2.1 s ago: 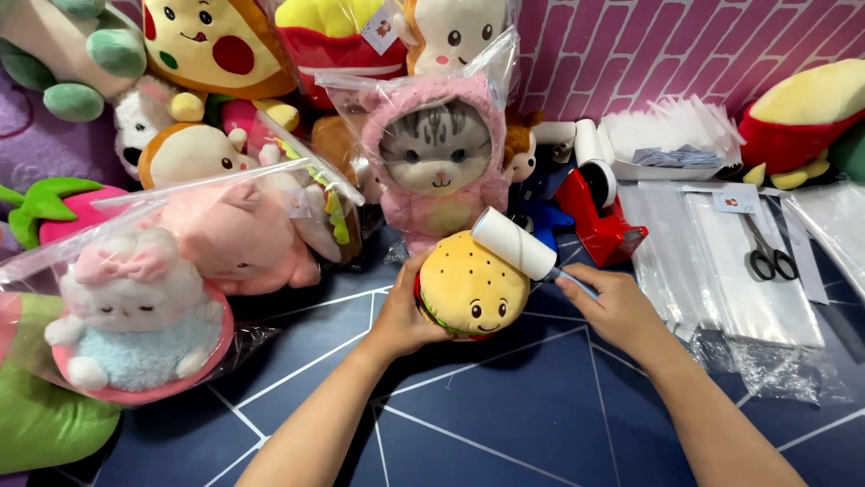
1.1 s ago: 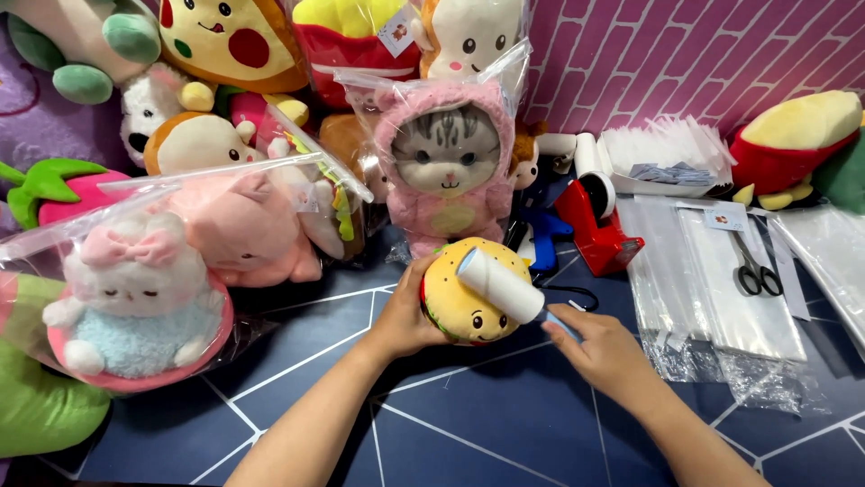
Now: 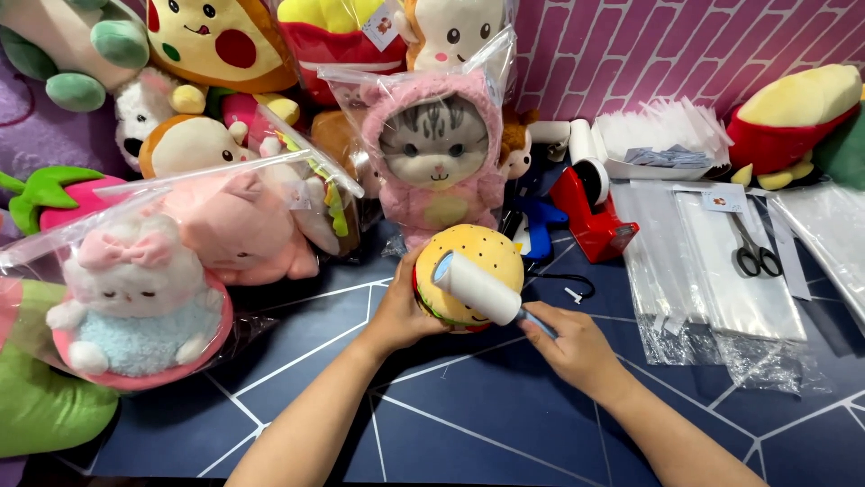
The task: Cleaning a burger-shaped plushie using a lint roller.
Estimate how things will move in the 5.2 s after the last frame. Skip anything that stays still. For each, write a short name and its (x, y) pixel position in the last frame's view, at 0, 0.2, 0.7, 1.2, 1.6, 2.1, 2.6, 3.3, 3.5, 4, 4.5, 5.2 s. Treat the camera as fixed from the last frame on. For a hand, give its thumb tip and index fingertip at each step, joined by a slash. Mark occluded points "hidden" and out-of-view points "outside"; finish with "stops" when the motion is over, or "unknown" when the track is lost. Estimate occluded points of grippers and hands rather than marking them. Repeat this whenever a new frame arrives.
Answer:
burger plushie: (468, 277) (470, 278) (474, 281) (476, 282) (468, 278) (468, 276) (467, 276) (467, 272) (471, 276) (470, 274) (471, 287) (483, 296)
lint roller with blue handle: (493, 298) (520, 260) (527, 256) (531, 250) (500, 285) (504, 278) (513, 271) (511, 272) (527, 252) (494, 296) (518, 268) (576, 226)
left hand: (456, 326)/(430, 239) (465, 328)/(436, 241) (464, 331)/(439, 242) (471, 331)/(443, 241) (467, 328)/(421, 230) (466, 325)/(433, 247) (465, 327)/(434, 250) (465, 324)/(433, 248) (467, 324)/(435, 247) (463, 324)/(434, 252) (461, 334)/(436, 261) (464, 342)/(447, 271)
right hand: (524, 317)/(516, 310) (544, 297)/(536, 293) (552, 294)/(543, 296) (553, 286)/(547, 293) (528, 307)/(522, 311) (532, 307)/(532, 318) (540, 302)/(537, 313) (540, 300)/(535, 308) (551, 281)/(555, 303) (529, 314)/(529, 321) (545, 303)/(545, 309) (598, 261)/(601, 266)

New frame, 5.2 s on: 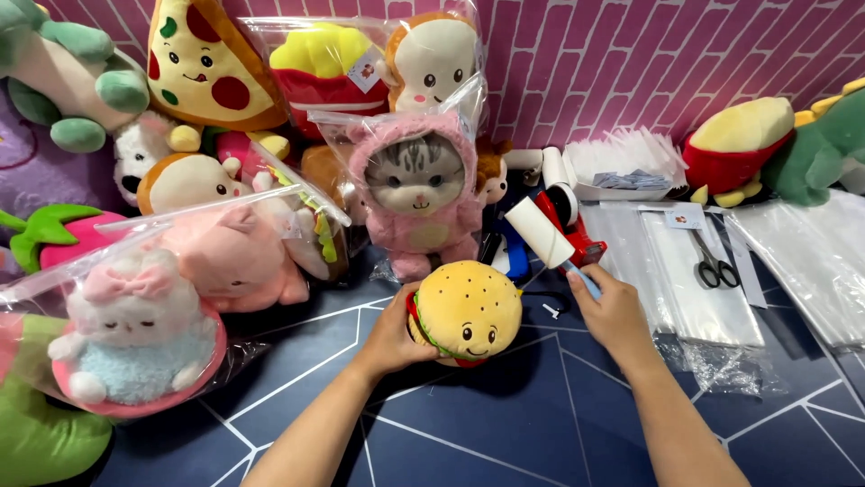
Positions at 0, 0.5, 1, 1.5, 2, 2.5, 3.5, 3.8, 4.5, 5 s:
burger plushie: (465, 313) (475, 329) stops
lint roller with blue handle: (549, 245) (577, 250) (567, 253) (560, 248) (561, 235) stops
bagged cat plushie in pink hooded suit: (420, 192) (420, 192) (420, 192) (420, 192) (420, 192) (413, 159) (305, 83) (307, 86) (303, 87) (302, 99)
left hand: (449, 358)/(430, 290) (425, 343)/(435, 307) (409, 314)/(425, 307) (406, 296)/(422, 295) (392, 248)/(368, 223) (376, 224)/(360, 184) (294, 114)/(252, 97) (288, 121)/(216, 69) (359, 124)/(317, 67) (420, 326)/(417, 276)
right hand: (569, 276)/(573, 281) (636, 275)/(628, 260) (595, 244)/(598, 233) (572, 212)/(587, 197) (474, 226)/(495, 169) (461, 206)/(483, 152) (355, 146)/(365, 76) (352, 154)/(366, 79) (370, 157)/(387, 98) (562, 161)/(558, 147)

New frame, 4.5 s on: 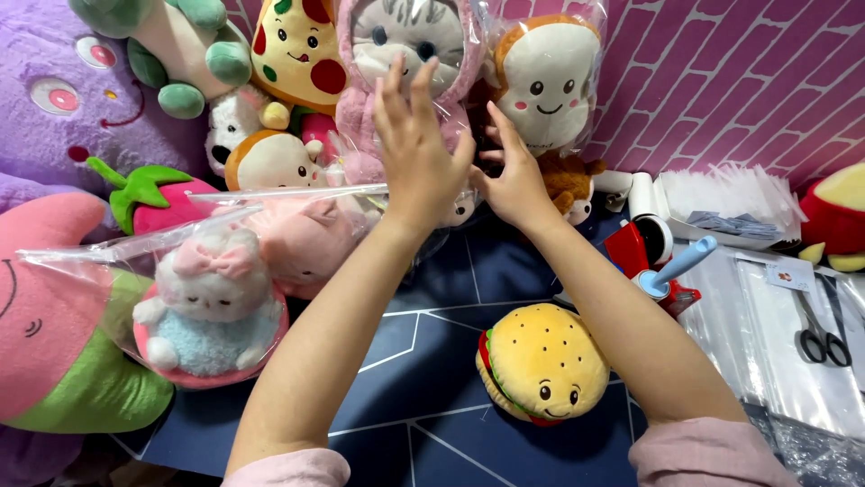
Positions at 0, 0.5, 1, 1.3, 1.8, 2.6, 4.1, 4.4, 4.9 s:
burger plushie: (542, 363) (542, 363) (543, 362) (546, 346) (509, 296) (513, 302) (508, 294) (508, 295) (500, 287)
lint roller with blue handle: (655, 281) (655, 281) (668, 320) (668, 358) (655, 289) (588, 279) (563, 285) (540, 302) (565, 285)
left hand: (461, 131)/(433, 67) (494, 355)/(493, 299) (519, 416)/(504, 312) (516, 383)/(511, 296) (482, 342)/(470, 266) (491, 340)/(479, 268) (493, 337)/(472, 269) (492, 338)/(471, 270) (491, 332)/(461, 264)
right hand: (462, 165)/(490, 105) (679, 202)/(680, 187) (713, 300)/(706, 309) (731, 396)/(724, 381) (680, 346)/(680, 324) (613, 322)/(612, 303) (591, 335)/(586, 312) (568, 355)/(561, 329) (589, 336)/(585, 312)

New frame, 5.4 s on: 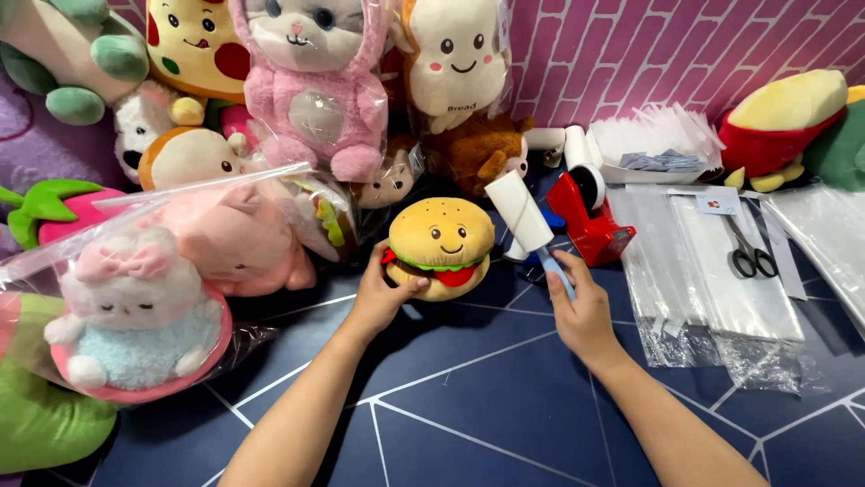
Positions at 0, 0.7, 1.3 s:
lint roller with blue handle: (528, 227) (496, 251) (501, 243)
right hand: (549, 277)/(548, 257) (525, 300)/(522, 274) (529, 297)/(526, 271)

